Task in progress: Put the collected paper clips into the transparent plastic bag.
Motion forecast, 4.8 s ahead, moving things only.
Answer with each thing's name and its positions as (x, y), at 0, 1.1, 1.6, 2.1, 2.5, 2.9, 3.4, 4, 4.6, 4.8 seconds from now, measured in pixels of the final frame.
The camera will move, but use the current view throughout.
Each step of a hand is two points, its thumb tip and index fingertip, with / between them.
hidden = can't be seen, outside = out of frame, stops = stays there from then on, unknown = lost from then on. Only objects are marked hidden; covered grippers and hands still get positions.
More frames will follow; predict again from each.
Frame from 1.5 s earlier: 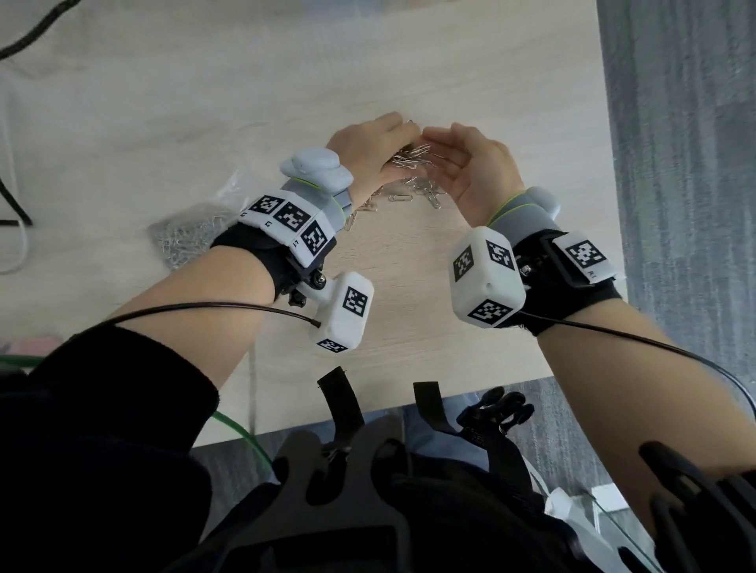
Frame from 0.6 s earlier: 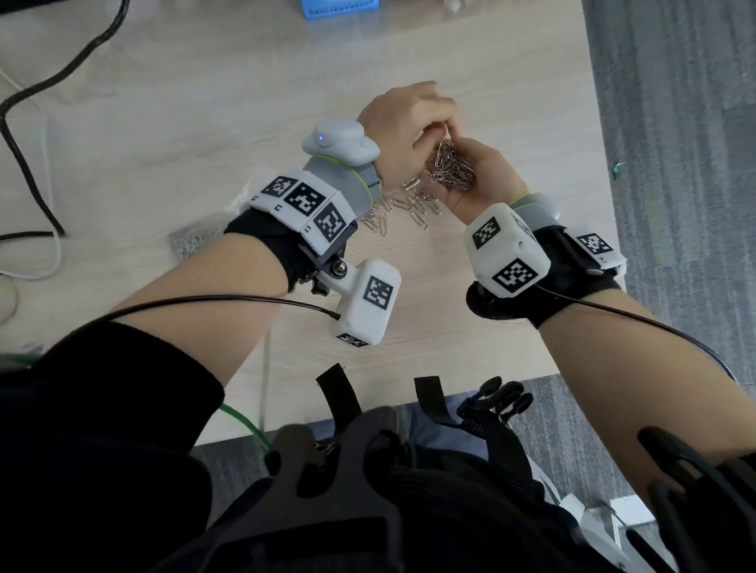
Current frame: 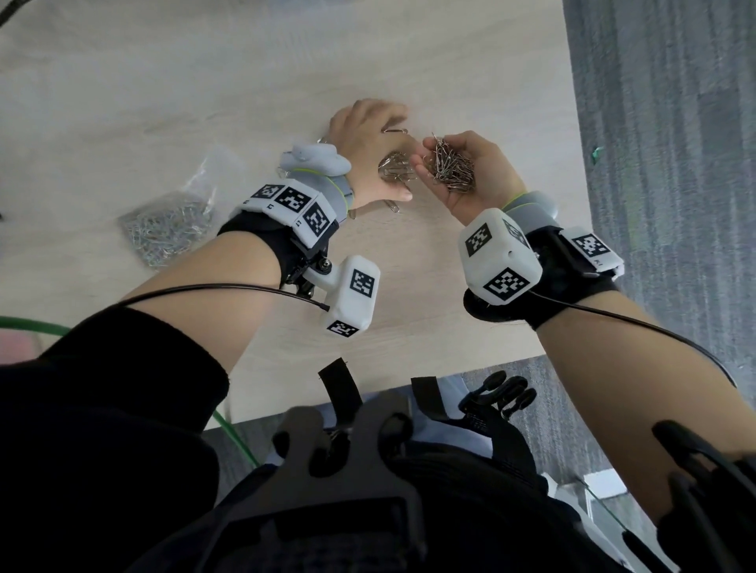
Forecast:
transparent plastic bag: (177, 220) (177, 220) (177, 220) (177, 220) (177, 220) (177, 220) (224, 212) (260, 195) (254, 200) (251, 202)
bunch of silver paper clips: (450, 165) (429, 188) (407, 179) (406, 167) (411, 161) (386, 153) (312, 161) (300, 165) (267, 175) (261, 178)
left hand: (412, 197)/(418, 152) (355, 184)/(353, 175) (386, 168)/(384, 158) (402, 180)/(417, 153) (380, 149)/(407, 126) (347, 142)/(377, 106) (223, 129)/(200, 148) (229, 166)/(230, 189) (205, 177)/(216, 205) (199, 184)/(211, 209)
right hand: (442, 140)/(425, 143) (417, 164)/(404, 169) (394, 155)/(381, 160) (397, 144)/(374, 147) (396, 135)/(381, 139) (369, 125)/(356, 129) (302, 135)/(278, 141) (290, 139)/(269, 145) (253, 155)/(233, 163) (238, 161)/(236, 169)

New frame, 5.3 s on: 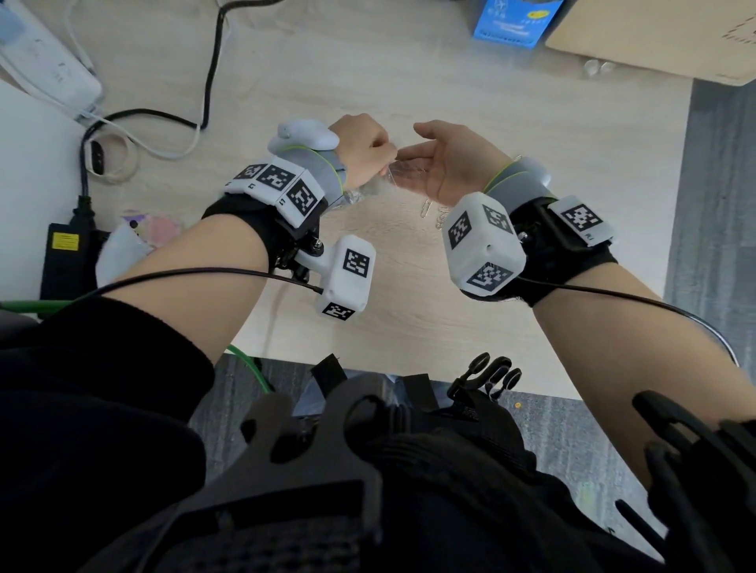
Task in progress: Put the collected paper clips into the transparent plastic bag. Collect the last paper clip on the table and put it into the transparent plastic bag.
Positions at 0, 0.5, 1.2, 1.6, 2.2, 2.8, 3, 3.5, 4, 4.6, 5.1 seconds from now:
transparent plastic bag: (364, 189) (376, 188) (333, 177) stops
bunch of silver paper clips: (439, 216) (439, 216) (439, 216) (462, 194) (462, 196) (462, 202) (461, 205) (468, 210) (466, 207) (521, 220) (535, 233)
left hand: (389, 155)/(382, 177) (392, 160)/(385, 180) (460, 170)/(460, 178) (472, 217)/(448, 160) (479, 231)/(478, 173) (490, 235)/(477, 192) (489, 253)/(485, 172) (504, 239)/(499, 207) (503, 223)/(495, 209) (556, 233)/(573, 215) (511, 260)/(492, 169)
right hand: (409, 133)/(394, 157) (445, 155)/(426, 157) (517, 207)/(514, 189) (495, 207)/(520, 159) (488, 226)/(517, 163) (500, 239)/(510, 207) (500, 247)/(513, 215) (527, 221)/(522, 206) (539, 207)/(528, 201) (544, 207)/(534, 202) (561, 223)/(559, 226)

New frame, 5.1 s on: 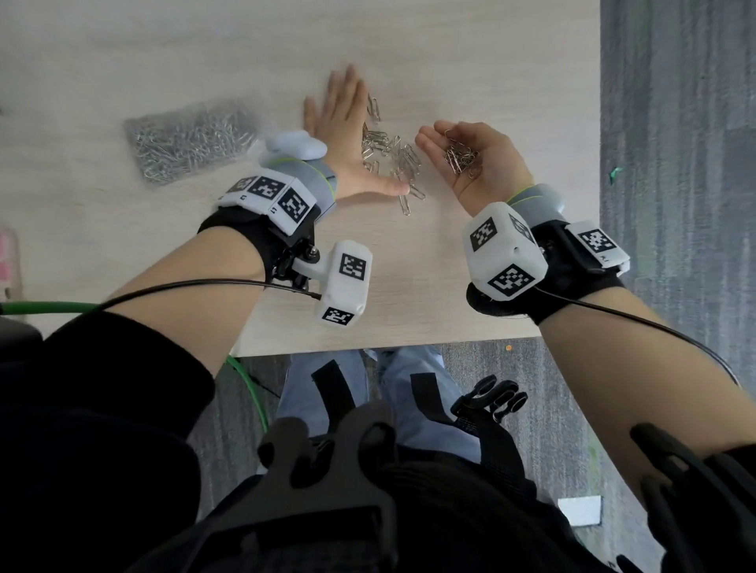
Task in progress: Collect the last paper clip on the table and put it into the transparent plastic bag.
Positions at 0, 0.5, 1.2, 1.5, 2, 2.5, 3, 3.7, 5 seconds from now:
bunch of silver paper clips: (461, 157) (472, 174) (471, 163) (444, 160) (440, 139) (449, 160) (435, 170) (444, 184) (416, 190)
left hand: (406, 191)/(361, 81) (426, 188)/(414, 140) (404, 146)/(396, 139) (443, 150)/(443, 134) (416, 110)/(409, 75) (390, 207)/(377, 155) (381, 200)/(365, 155) (368, 173)/(367, 172) (349, 174)/(359, 160)
right hand: (453, 130)/(438, 133) (464, 145)/(451, 143) (465, 138)/(450, 135) (439, 127)/(415, 128) (439, 111)/(419, 115) (447, 133)/(429, 138) (436, 143)/(419, 147) (447, 158)/(426, 161) (416, 163)/(399, 168)

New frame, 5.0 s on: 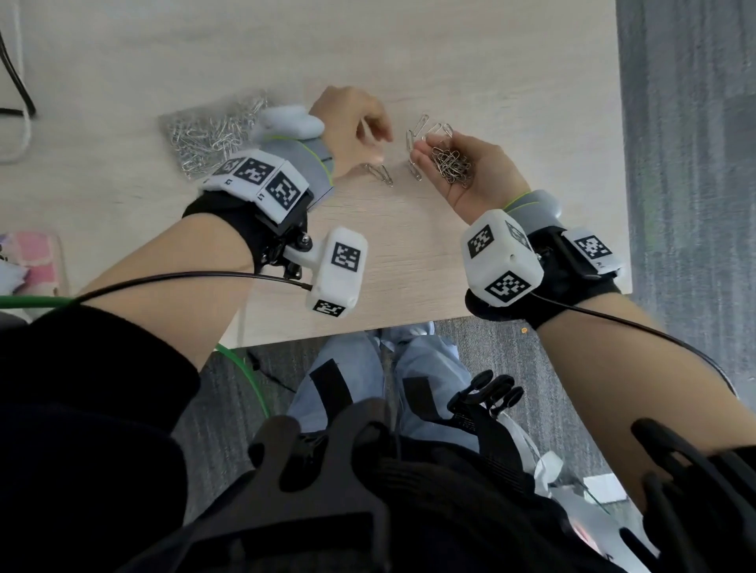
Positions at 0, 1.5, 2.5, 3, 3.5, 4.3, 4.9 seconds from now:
bunch of silver paper clips: (450, 163) (517, 177) (491, 174) (480, 168) (500, 204) (522, 203) (518, 193)
left hand: (381, 154)/(390, 139) (439, 177)/(462, 146) (469, 152)/(461, 143) (443, 104)/(443, 99) (454, 170)/(424, 146) (449, 176)/(447, 165) (469, 166)/(463, 159)
right hand: (447, 137)/(435, 141) (521, 151)/(505, 154) (494, 149)/(479, 151) (480, 143)/(463, 142) (503, 178)/(487, 178) (523, 179)/(509, 181) (519, 168)/(503, 170)

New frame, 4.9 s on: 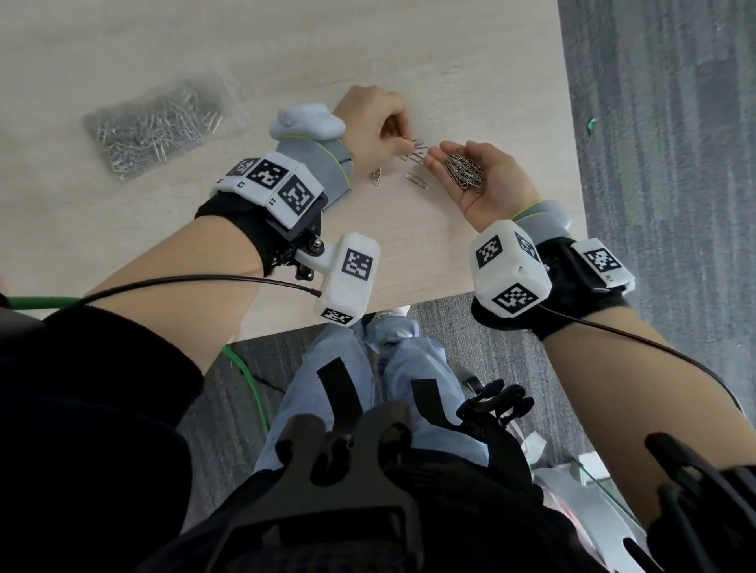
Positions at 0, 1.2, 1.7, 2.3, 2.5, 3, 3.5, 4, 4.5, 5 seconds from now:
transparent plastic bag: (162, 124) (162, 124) (162, 124) (162, 124) (162, 124) (162, 124) (162, 124) (162, 124) (162, 124) (233, 117)
bunch of silver paper clips: (464, 171) (480, 175) (476, 181) (471, 181) (458, 176) (450, 166) (461, 170) (454, 161) (374, 134) (295, 83)
single silver paper clip: (376, 177) (376, 177) (376, 177) (376, 177) (376, 177) (376, 177) (386, 172) (384, 148) hidden hidden
left hand: (411, 147)/(405, 140) (427, 163)/(415, 149) (420, 168)/(406, 157) (423, 146)/(410, 139) (450, 130)/(439, 132) (391, 166)/(404, 142) (383, 170)/(378, 159) (377, 148)/(373, 141) (383, 110)/(372, 101) (236, 64)/(185, 81)
right hand: (464, 146)/(446, 149) (479, 148)/(461, 150) (477, 156)/(459, 158) (470, 157)/(452, 159) (456, 151)/(438, 152) (450, 143)/(431, 146) (460, 147)/(442, 148) (452, 139)/(433, 141) (358, 102)/(336, 97) (292, 58)/(259, 63)

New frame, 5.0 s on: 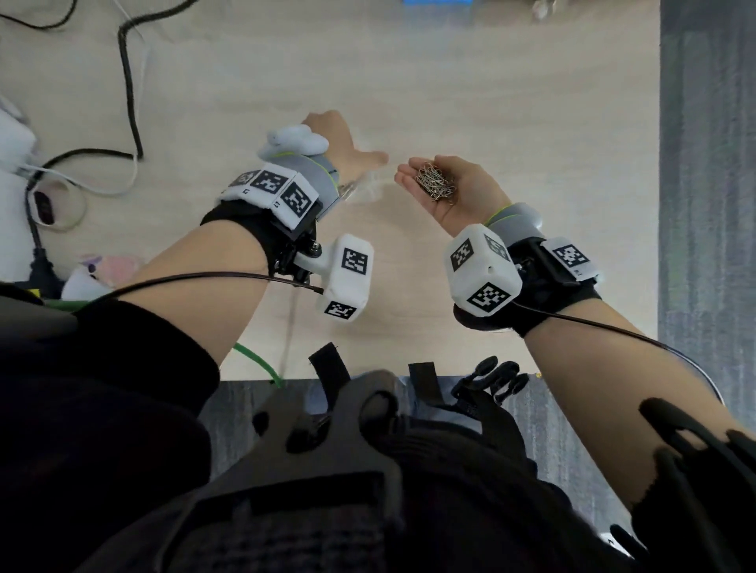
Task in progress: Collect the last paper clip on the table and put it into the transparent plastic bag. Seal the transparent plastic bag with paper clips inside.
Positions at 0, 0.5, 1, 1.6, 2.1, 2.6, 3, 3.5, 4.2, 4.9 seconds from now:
transparent plastic bag: (360, 187) (349, 194) (331, 203) (300, 187) (349, 168) (360, 181) (359, 190) (357, 188) (357, 191) (353, 196)
bunch of silver paper clips: (433, 181) (407, 175) (365, 179) hidden hidden hidden hidden hidden hidden hidden
left hand: (384, 155)/(345, 165) (357, 165)/(355, 189) (337, 172)/(337, 197) (296, 132)/(303, 157) (315, 123)/(315, 141) (357, 145)/(346, 140) (338, 160)/(331, 136) (316, 153)/(314, 151) (325, 150)/(327, 148) (344, 153)/(344, 153)
right hand: (433, 159)/(412, 165) (405, 157)/(384, 158) (360, 141)/(338, 173) (366, 157)/(329, 143) (368, 138)/(370, 141) (406, 147)/(407, 128) (398, 166)/(399, 171) (390, 154)/(391, 157) (378, 153)/(384, 154) (381, 162)/(386, 164)

